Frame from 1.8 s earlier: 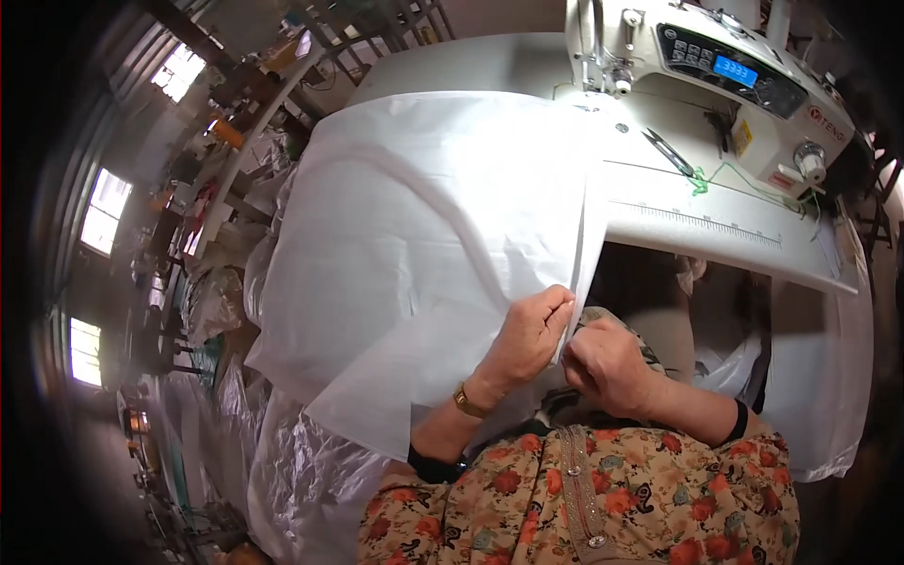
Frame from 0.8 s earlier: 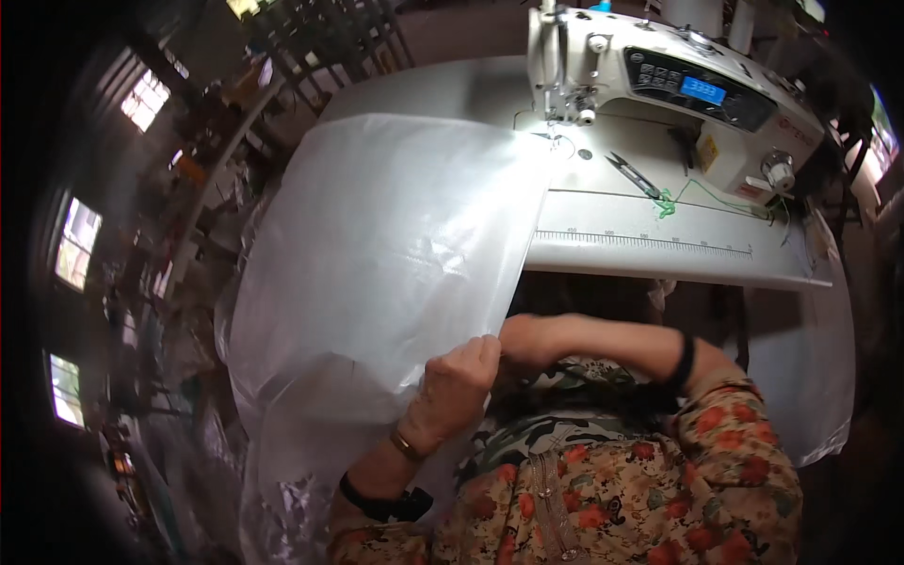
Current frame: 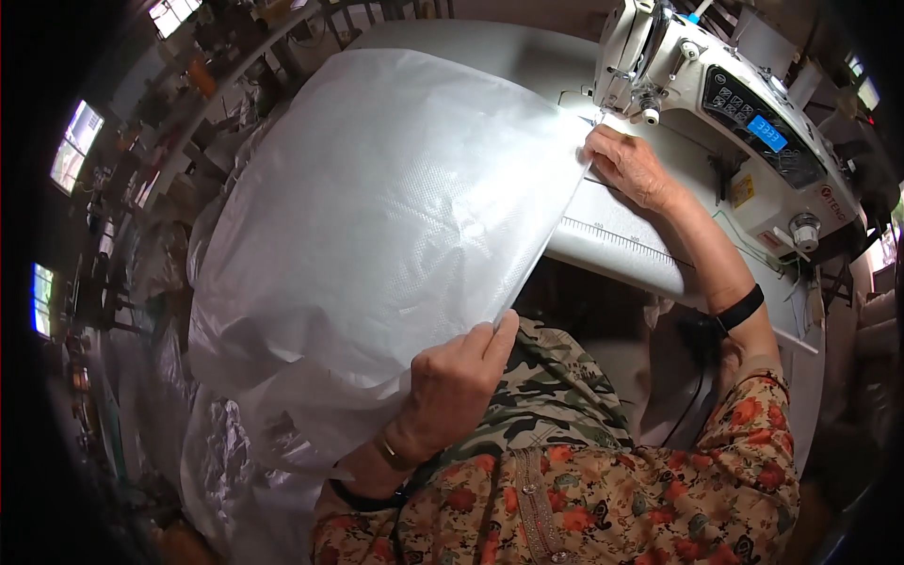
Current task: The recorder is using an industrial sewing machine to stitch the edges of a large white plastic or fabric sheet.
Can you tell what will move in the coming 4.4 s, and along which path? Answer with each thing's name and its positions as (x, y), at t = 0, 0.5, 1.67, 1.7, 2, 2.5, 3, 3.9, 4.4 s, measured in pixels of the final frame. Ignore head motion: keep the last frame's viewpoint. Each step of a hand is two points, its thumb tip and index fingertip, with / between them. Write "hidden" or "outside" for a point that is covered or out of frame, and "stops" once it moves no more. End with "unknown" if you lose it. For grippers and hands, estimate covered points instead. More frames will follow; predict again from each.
large white plastic sheet: (381, 233) (379, 237) (377, 235) (378, 236) (379, 235) (407, 232) (400, 229) (391, 232) (405, 224)
left hand: (489, 355)/(505, 311) (486, 354)/(502, 307) (479, 307)/(488, 295) (478, 307)/(490, 293) (472, 313)/(487, 280) (582, 354)/(594, 327) (553, 355)/(571, 329) (554, 302)/(558, 286) (565, 312)/(554, 310)
right hand: (600, 160)/(594, 155) (593, 158)/(589, 150) (583, 168)/(582, 166) (584, 165)/(583, 164) (585, 159)/(585, 160) (594, 170)/(604, 147) (588, 176)/(599, 158) (604, 182)/(603, 172) (486, 336)/(482, 327)

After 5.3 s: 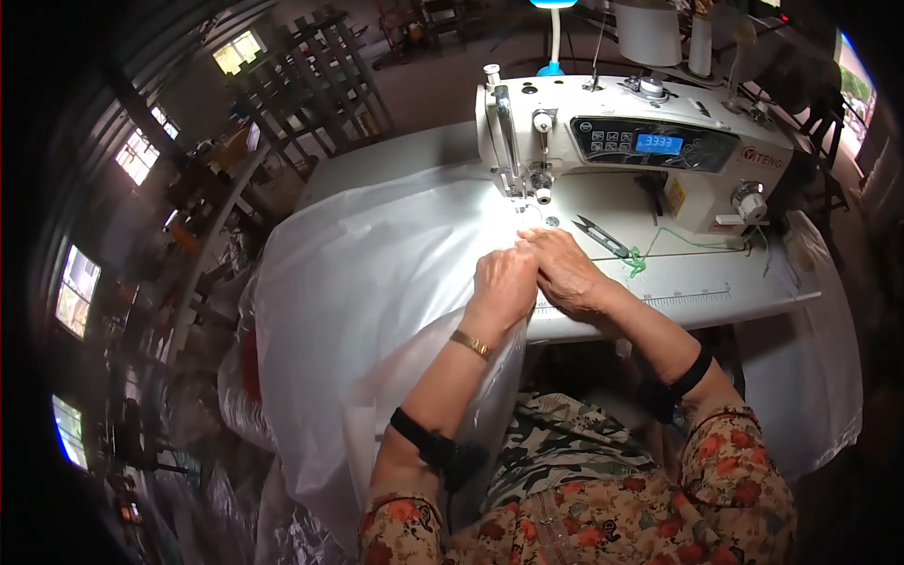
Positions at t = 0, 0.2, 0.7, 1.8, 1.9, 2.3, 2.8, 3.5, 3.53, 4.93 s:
large white plastic sheet: (384, 311) (382, 314) (393, 334) (412, 337) (443, 354) (443, 356) (438, 375) (435, 391) (434, 392) (418, 429)
left hand: (525, 268)/(521, 273) (527, 268)/(517, 258) (452, 328)/(413, 286) (446, 328)/(401, 285) (443, 331)/(397, 288) (380, 310)/(366, 317) (401, 379)/(357, 392) (488, 486)/(477, 483) (478, 486)/(466, 485) (471, 540)/(472, 533)
right hand: (529, 267)/(521, 244) (534, 254)/(527, 236) (540, 368)/(539, 366) (531, 382)/(513, 402) (627, 390)/(597, 411) (626, 363)/(630, 354) (523, 404)/(521, 418) (554, 422)/(551, 401) (552, 427)/(546, 409) outside

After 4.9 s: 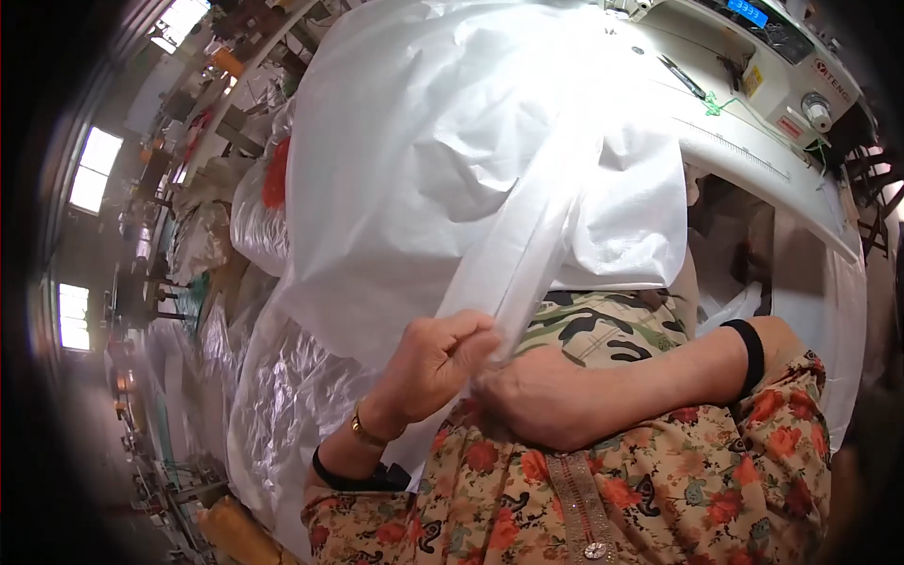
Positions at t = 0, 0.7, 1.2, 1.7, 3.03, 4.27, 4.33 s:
large white plastic sheet: (466, 177) (467, 181) (430, 183) (429, 190) (459, 110) (445, 152) (447, 149)
left hand: (490, 338)/(493, 333) (442, 335)/(435, 337) (418, 313)/(406, 314) (471, 359)/(471, 354) (395, 305)/(376, 313) (561, 397)/(567, 387) (561, 397)/(567, 386)
right hand: (499, 413)/(505, 400) (660, 276)/(656, 267) (535, 369)/(523, 359) (487, 421)/(486, 400) (436, 185)/(432, 173) (606, 60)/(623, 60) (606, 60)/(622, 64)

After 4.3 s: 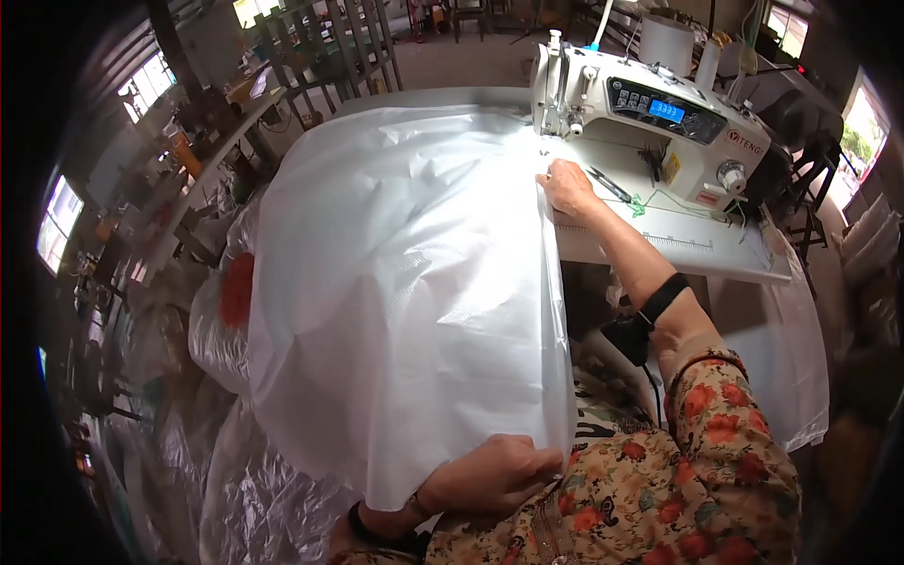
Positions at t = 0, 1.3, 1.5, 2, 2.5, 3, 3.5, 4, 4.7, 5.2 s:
large white plastic sheet: (412, 285) (412, 261) (410, 258) (402, 268) (404, 266) (404, 255) (402, 255) (403, 254) (402, 241) (406, 242)
left hand: (550, 481)/(552, 472) (547, 431)/(547, 422) (551, 400)/(550, 389) (564, 379)/(558, 375) (568, 382)/(564, 375) (555, 349)/(556, 340) (558, 294)/(551, 294) (558, 297)/(555, 298) (537, 238)/(529, 226) (581, 381)/(590, 371)
right hand: (539, 178)/(553, 178) (543, 217)/(545, 213) (535, 200)/(537, 196) (545, 185)/(555, 184) (554, 225)/(556, 218) (554, 226)/(552, 220) (544, 187)/(546, 183) (551, 232)/(553, 224) (541, 187)/(546, 191) (544, 218)/(550, 216)

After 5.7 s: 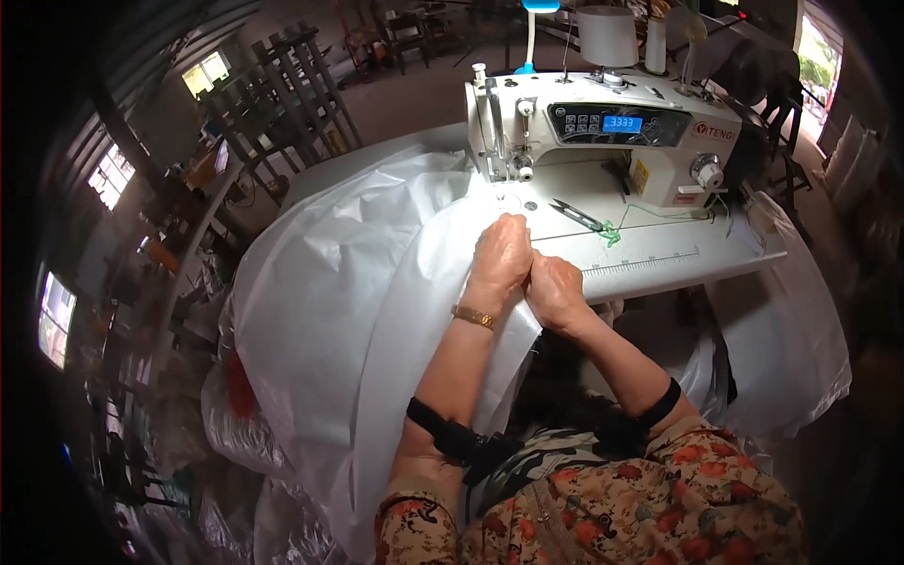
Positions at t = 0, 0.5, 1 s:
large white plastic sheet: (367, 332) (382, 318) (389, 296)
left hand: (531, 230)/(526, 227) (510, 231)/(505, 234) (506, 241)/(504, 243)
right hand: (526, 271)/(532, 270) (520, 280)/(526, 280) (515, 292)/(522, 295)

